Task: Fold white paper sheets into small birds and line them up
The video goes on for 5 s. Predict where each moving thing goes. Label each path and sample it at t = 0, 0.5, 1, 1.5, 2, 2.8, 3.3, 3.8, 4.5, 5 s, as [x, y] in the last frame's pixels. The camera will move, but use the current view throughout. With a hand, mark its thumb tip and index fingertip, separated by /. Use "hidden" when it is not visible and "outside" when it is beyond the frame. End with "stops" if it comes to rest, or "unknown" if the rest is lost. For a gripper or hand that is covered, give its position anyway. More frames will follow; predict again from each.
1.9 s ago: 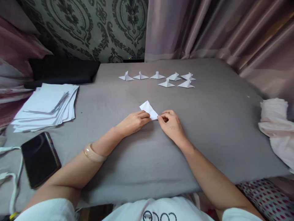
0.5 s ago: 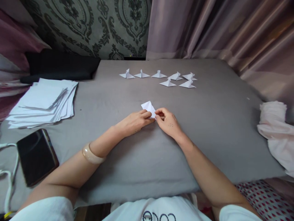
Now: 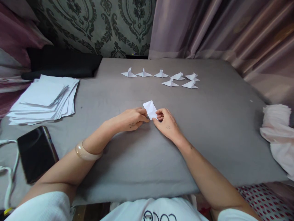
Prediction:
white folded origami paper: [150, 110] [152, 110] [152, 107] [154, 111] [154, 110] [156, 109] [155, 108] [154, 109] [157, 110] [158, 109]
left hand: [140, 120]/[149, 124] [142, 119]/[150, 122] [144, 112]/[149, 102] [151, 122]/[150, 119] [153, 119]/[149, 119] [155, 116]/[151, 116] [155, 116]/[151, 116] [147, 116]/[149, 117] [155, 118]/[155, 118] [151, 121]/[158, 120]
right hand: [155, 119]/[156, 114] [163, 115]/[162, 111] [160, 115]/[156, 116] [161, 120]/[158, 119] [163, 119]/[161, 120] [164, 118]/[165, 120] [164, 119]/[157, 120] [164, 122]/[156, 119] [162, 121]/[159, 121] [166, 118]/[167, 122]

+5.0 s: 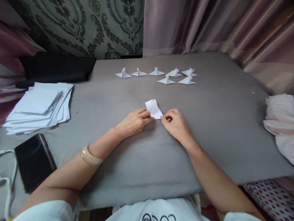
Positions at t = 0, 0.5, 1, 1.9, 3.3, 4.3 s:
left hand: [148, 121]/[155, 119] [152, 124]/[157, 121] [158, 128]/[162, 120] [146, 118]/[146, 121] [150, 116]/[148, 116] [144, 117]/[143, 119]
right hand: [163, 117]/[164, 122] [163, 118]/[165, 121] [166, 112]/[164, 112] [161, 118]/[157, 119] [162, 117]/[162, 118] [160, 121]/[152, 119]

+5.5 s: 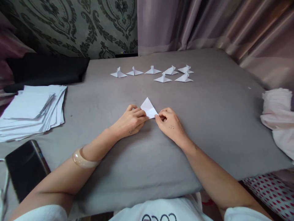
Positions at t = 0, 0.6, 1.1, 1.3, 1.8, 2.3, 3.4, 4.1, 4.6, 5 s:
left hand: [146, 120]/[150, 119] [149, 125]/[153, 121] [152, 125]/[157, 119] [149, 121]/[149, 119] [143, 116]/[146, 118] [148, 116]/[147, 118] [146, 117]/[144, 114] [145, 113]/[144, 109] [147, 119]/[149, 118] [146, 119]/[149, 119]
right hand: [157, 116]/[157, 120] [163, 114]/[162, 116] [161, 113]/[160, 112] [156, 115]/[157, 114] [159, 115]/[154, 117] [157, 117]/[156, 118] [159, 120]/[150, 120] [158, 121]/[148, 117] [156, 119]/[151, 118] [154, 113]/[155, 119]

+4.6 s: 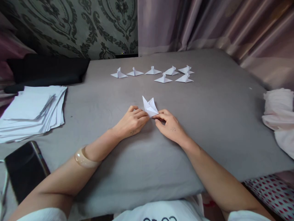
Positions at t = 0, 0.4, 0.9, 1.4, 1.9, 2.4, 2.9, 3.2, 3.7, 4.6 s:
white folded origami paper: [151, 107] [151, 107] [151, 107] [152, 108] [153, 108] [153, 108] [159, 119] [144, 105] [139, 109] [145, 110]
left hand: [147, 120]/[150, 119] [147, 119]/[149, 120] [144, 121]/[151, 119] [150, 124]/[154, 119] [154, 126]/[158, 118] [148, 115]/[153, 110] [156, 120]/[157, 116] [137, 102]/[138, 104] [135, 104]/[135, 108] [146, 111]/[145, 107]
right hand: [157, 120]/[151, 118] [154, 114]/[155, 120] [156, 115]/[158, 120] [163, 116]/[162, 118] [166, 112]/[164, 113] [156, 116]/[155, 114] [160, 112]/[159, 114] [173, 96]/[170, 93] [143, 113]/[145, 107] [151, 106]/[149, 104]

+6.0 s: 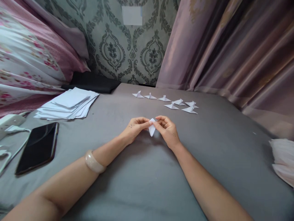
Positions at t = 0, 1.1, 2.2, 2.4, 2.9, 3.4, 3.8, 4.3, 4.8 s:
left hand: [154, 122]/[152, 125] [155, 127]/[153, 126] [151, 124]/[153, 124] [148, 125]/[150, 126] [151, 126]/[148, 130] [154, 127]/[153, 134] [152, 123]/[149, 123] [150, 125]/[150, 125] [146, 133]/[150, 130]
right hand: [154, 123]/[156, 119] [152, 123]/[154, 119] [156, 121]/[152, 122] [151, 124]/[149, 122] [150, 123]/[150, 125] [152, 121]/[152, 127] [154, 120]/[154, 122] [153, 124]/[153, 124] [158, 133]/[153, 131]

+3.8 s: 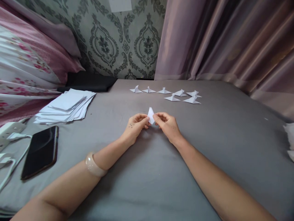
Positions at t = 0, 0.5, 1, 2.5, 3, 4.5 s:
white folded origami paper: [151, 116] [152, 118] [152, 127] [153, 125] [152, 125] [156, 116]
left hand: [151, 118]/[149, 118] [150, 120]/[150, 120] [147, 129]/[151, 125] [149, 123]/[147, 124] [145, 126]/[152, 128] [153, 119]/[151, 111]
right hand: [153, 114]/[154, 117] [153, 119]/[153, 119] [159, 128]/[154, 126] [155, 123]/[157, 125] [158, 126]/[152, 126] [152, 119]/[155, 115]

